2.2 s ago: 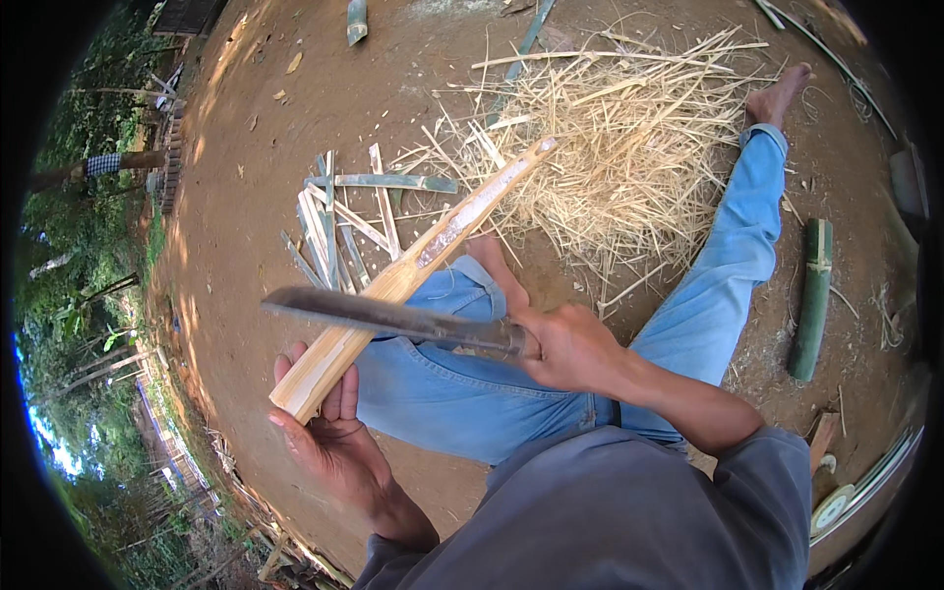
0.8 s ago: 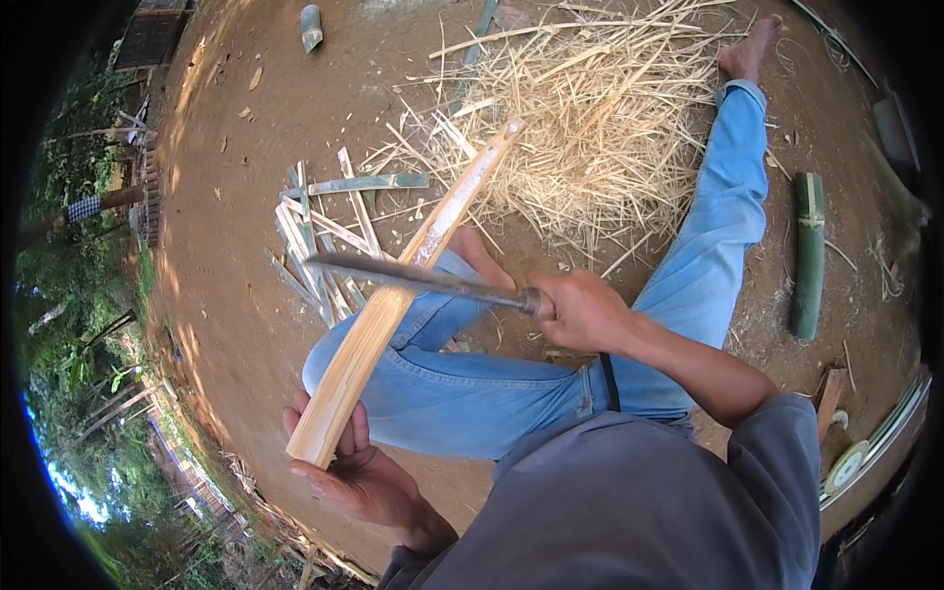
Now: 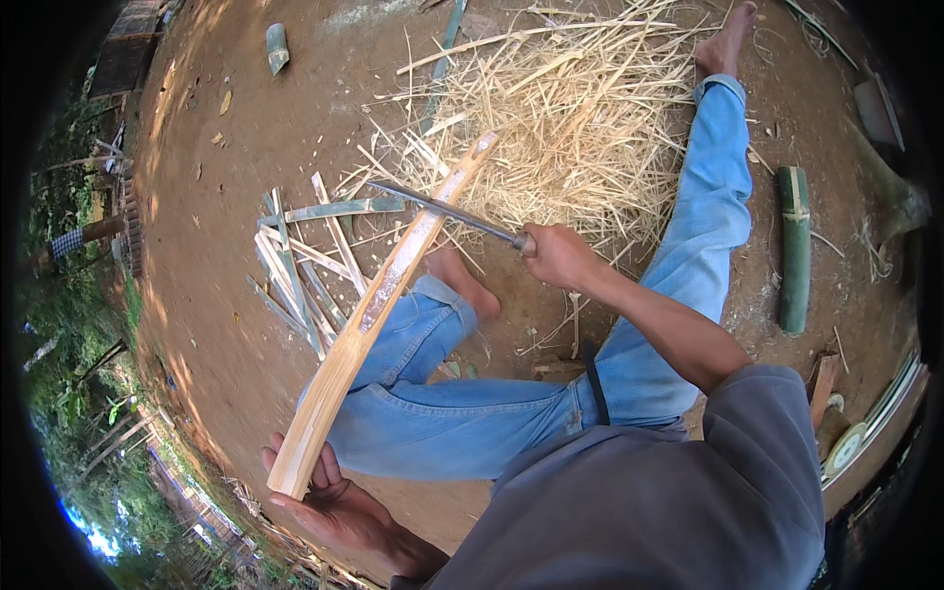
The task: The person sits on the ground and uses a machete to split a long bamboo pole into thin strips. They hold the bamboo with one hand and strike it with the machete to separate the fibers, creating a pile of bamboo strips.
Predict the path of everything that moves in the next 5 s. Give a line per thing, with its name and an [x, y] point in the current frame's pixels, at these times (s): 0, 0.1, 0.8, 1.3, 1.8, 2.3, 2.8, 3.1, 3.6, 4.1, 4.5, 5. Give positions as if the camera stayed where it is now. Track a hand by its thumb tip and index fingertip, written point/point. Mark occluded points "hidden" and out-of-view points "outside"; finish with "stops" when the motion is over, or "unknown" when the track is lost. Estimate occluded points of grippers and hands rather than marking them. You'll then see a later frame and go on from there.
machete with wooden handle: [469, 220] [443, 270] [482, 181] [469, 226] [473, 180] [487, 167] [504, 155] [490, 164] [470, 181] [509, 154] [484, 178] [503, 186]
tapered shaved bamboo slat: [378, 302] [377, 303] [371, 292] [367, 285] [363, 278] [362, 277] [366, 275] [363, 282] [362, 275] [358, 274] [356, 273] [343, 285]
left hand: [270, 504]/[264, 452] [269, 507]/[263, 455] [251, 489]/[250, 446] [236, 474]/[233, 431] [224, 460]/[233, 413] [216, 453]/[228, 412] [217, 461]/[226, 417] [219, 458]/[227, 414] [218, 449]/[230, 413] [216, 446]/[227, 410] [215, 439]/[226, 405] [220, 457]/[221, 402]
right hand: [530, 254]/[530, 244] [523, 273]/[521, 265] [522, 225]/[527, 222] [528, 241]/[531, 232] [522, 216]/[526, 210] [527, 207]/[532, 202] [539, 198]/[539, 194] [532, 202]/[534, 198] [511, 233]/[513, 222] [526, 215]/[531, 208] [521, 225]/[524, 219] [533, 234]/[537, 228]

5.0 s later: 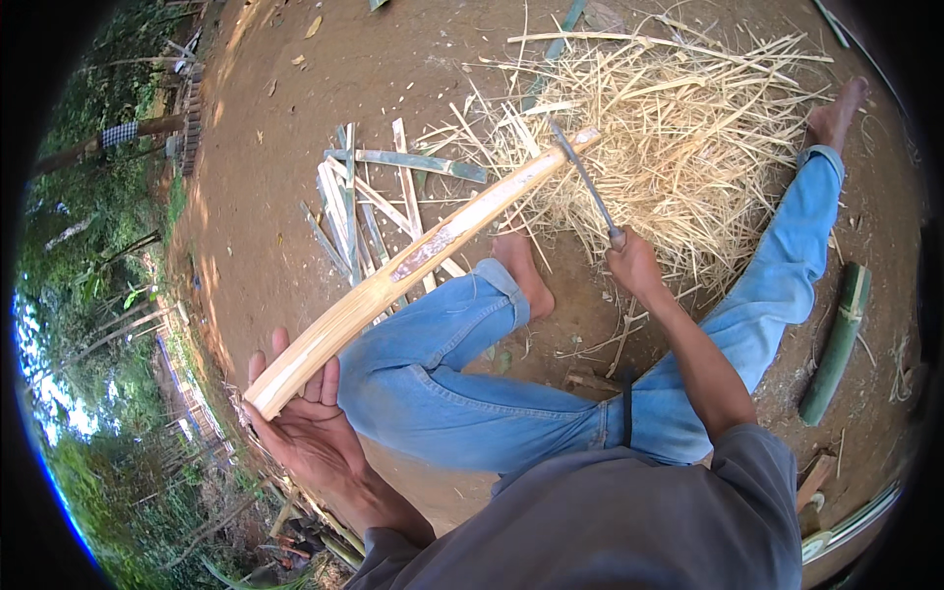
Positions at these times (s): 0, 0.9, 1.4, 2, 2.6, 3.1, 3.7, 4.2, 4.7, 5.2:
machete with wooden handle: [593, 192] [466, 351] [499, 316] [472, 388] [489, 319] [507, 294] [492, 332] [507, 285] [538, 259] [488, 337]
tapered shaved bamboo slat: [416, 261] [450, 359] [458, 362] [455, 362] [458, 358] [461, 360] [460, 355] [470, 345] [460, 344] [469, 363]
left hand: [247, 410]/[259, 352] [339, 480]/[360, 408] [351, 483]/[370, 419] [350, 479]/[370, 415] [352, 479]/[368, 416] [352, 484]/[365, 418] [351, 487]/[365, 418] [357, 492]/[371, 424] [345, 487]/[361, 417] [368, 498]/[380, 427]
right hand: [610, 249]/[615, 244] [547, 397]/[540, 378] [562, 372]/[564, 356] [558, 387]/[554, 369] [561, 362]/[560, 350] [568, 351]/[568, 341] [571, 365]/[569, 350] [573, 341]/[573, 325] [594, 320]/[596, 313] [571, 384]/[569, 369]

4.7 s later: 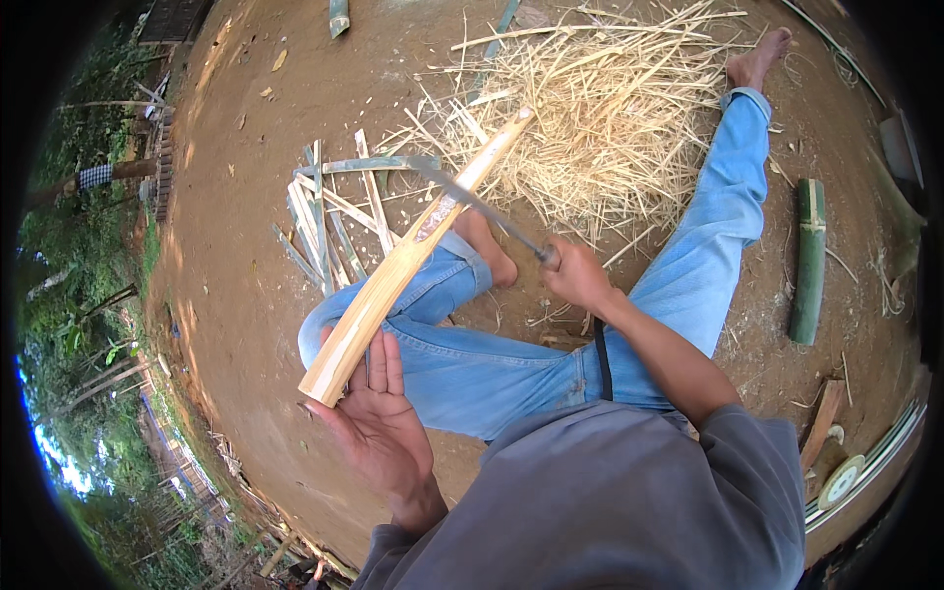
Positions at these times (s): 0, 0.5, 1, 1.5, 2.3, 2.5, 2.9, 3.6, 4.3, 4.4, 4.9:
machete with wooden handle: [490, 211] [447, 266] [446, 272] [456, 251] [469, 293] [508, 201] [492, 213] [500, 186] [500, 180] [542, 144] [512, 140]
tapered shaved bamboo slat: [416, 246] [425, 262] [429, 263] [427, 262] [435, 251] [439, 245] [425, 223] [397, 199] [377, 182] [373, 178] [344, 150]
left hand: [303, 408]/[324, 338] [329, 423]/[343, 349] [335, 427]/[349, 355] [333, 426]/[346, 357] [334, 431]/[343, 358] [326, 426]/[334, 354] [289, 411]/[301, 341] [226, 357]/[247, 298] [200, 313]/[223, 262] [196, 304]/[220, 255] [169, 229]/[195, 194]
right hand: [552, 261]/[553, 255] [535, 305]/[530, 289] [538, 308]/[532, 291] [547, 302]/[535, 284] [562, 280]/[559, 275] [569, 253]/[568, 248] [567, 218]/[564, 210] [552, 225]/[551, 217] [555, 207]/[558, 206] [560, 193]/[564, 194] [549, 168]/[554, 171]

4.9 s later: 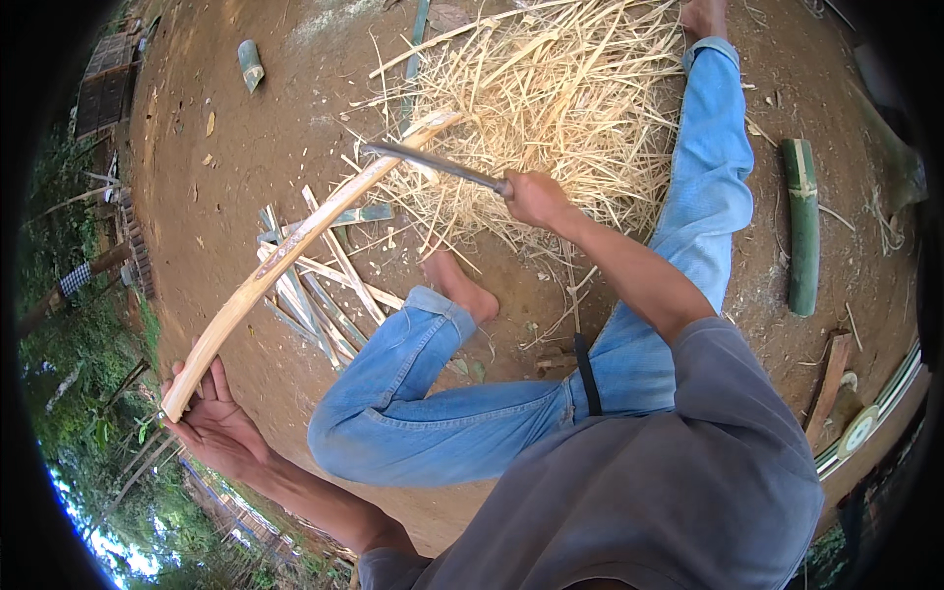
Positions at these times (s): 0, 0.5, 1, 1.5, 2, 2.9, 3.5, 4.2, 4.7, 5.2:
machete with wooden handle: [457, 170] [467, 158] [482, 139] [516, 162] [329, 293] [560, 184] [568, 188] [550, 186] [542, 193] [542, 193]
tapered shaved bamboo slat: [285, 254] [256, 222] [255, 206] [265, 197] [300, 226] [241, 282] [285, 240] stops
left hand: [166, 420]/[170, 382] [110, 343]/[122, 309] [106, 326]/[125, 298] [117, 337]/[129, 305] [161, 382]/[155, 357] [156, 440]/[158, 426] [463, 358]/[474, 344] [424, 345]/[435, 337] outside/[572, 560] [668, 514]/[684, 498]
right hand: [503, 191]/[510, 190] [506, 186]/[515, 184] [501, 185]/[507, 187] [543, 208]/[559, 221] [425, 354]/[430, 325] [587, 228]/[596, 230] [594, 236]/[602, 235] [579, 231]/[597, 211] [450, 477]/[440, 474] [512, 464]/[506, 473]

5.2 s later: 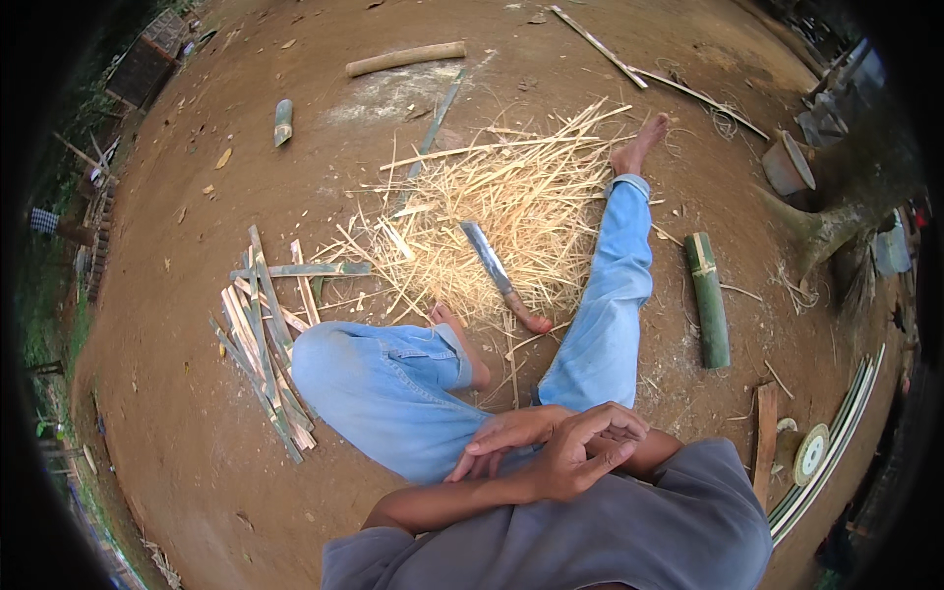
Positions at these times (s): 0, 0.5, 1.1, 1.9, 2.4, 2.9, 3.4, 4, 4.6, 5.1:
green bamboo slat with node: [599, 46] [599, 46] [604, 51] [608, 55] [594, 45] [591, 45] [600, 61] [603, 37] [454, 66] [379, 116]
left hand: [631, 449]/[640, 436] [299, 248]/[326, 228] [387, 97]/[392, 109] [540, 199]/[519, 173] [540, 201]/[519, 181] [543, 199]/[524, 171] [519, 220]/[537, 194] [475, 91]/[473, 66] [449, 38]/[441, 34] [346, 66]/[338, 60]
right hand: [469, 448]/[459, 475] [660, 269]/[629, 267] [678, 75]/[687, 83] [635, 93]/[640, 92] [632, 95]/[642, 89] [605, 71]/[602, 77] [623, 77]/[616, 84] [629, 7]/[605, 26] [626, 26]/[599, 64] [521, 282]/[526, 286]

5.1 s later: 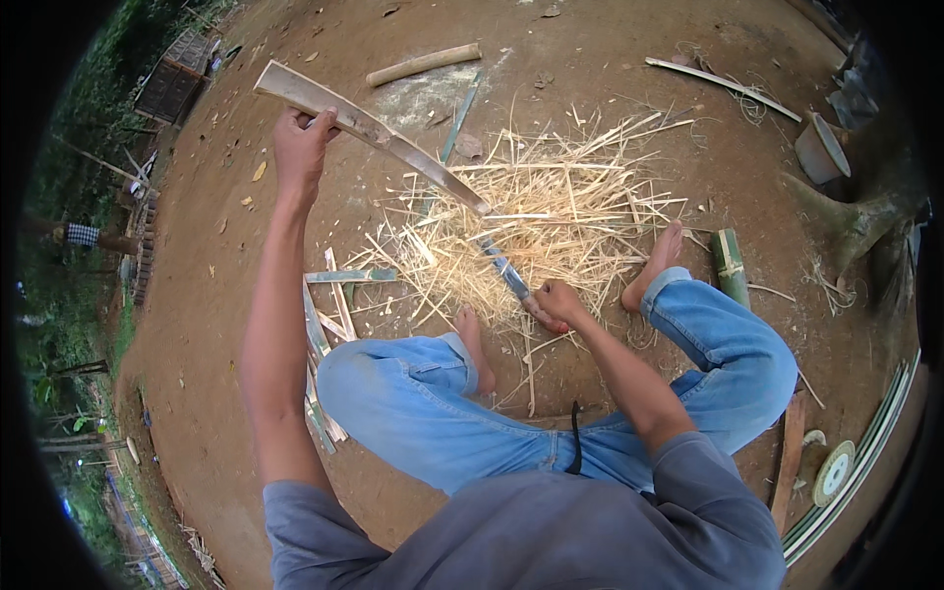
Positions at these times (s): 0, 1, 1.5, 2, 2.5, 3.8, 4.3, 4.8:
machete with wooden handle: [516, 285] [505, 282] [500, 294] [522, 278] [515, 283] [501, 228] [507, 194] [465, 166]
green bamboo slat with node: [383, 137] [386, 142] [321, 150] [337, 183] [334, 185] [348, 167] [361, 169] [357, 177]
left hand: [330, 107]/[326, 99] [349, 63]/[342, 71] [232, 69]/[244, 81] [276, 117]/[276, 123] [267, 128]/[272, 127] [275, 98]/[277, 88] [303, 105]/[304, 100] [292, 87]/[289, 74]
right hand: [535, 289]/[542, 292] [514, 311]/[531, 320] [515, 319]/[531, 339] [527, 287]/[529, 312] [527, 312]/[527, 321] [520, 322]/[527, 309] [512, 309]/[524, 298] [483, 307]/[495, 273]

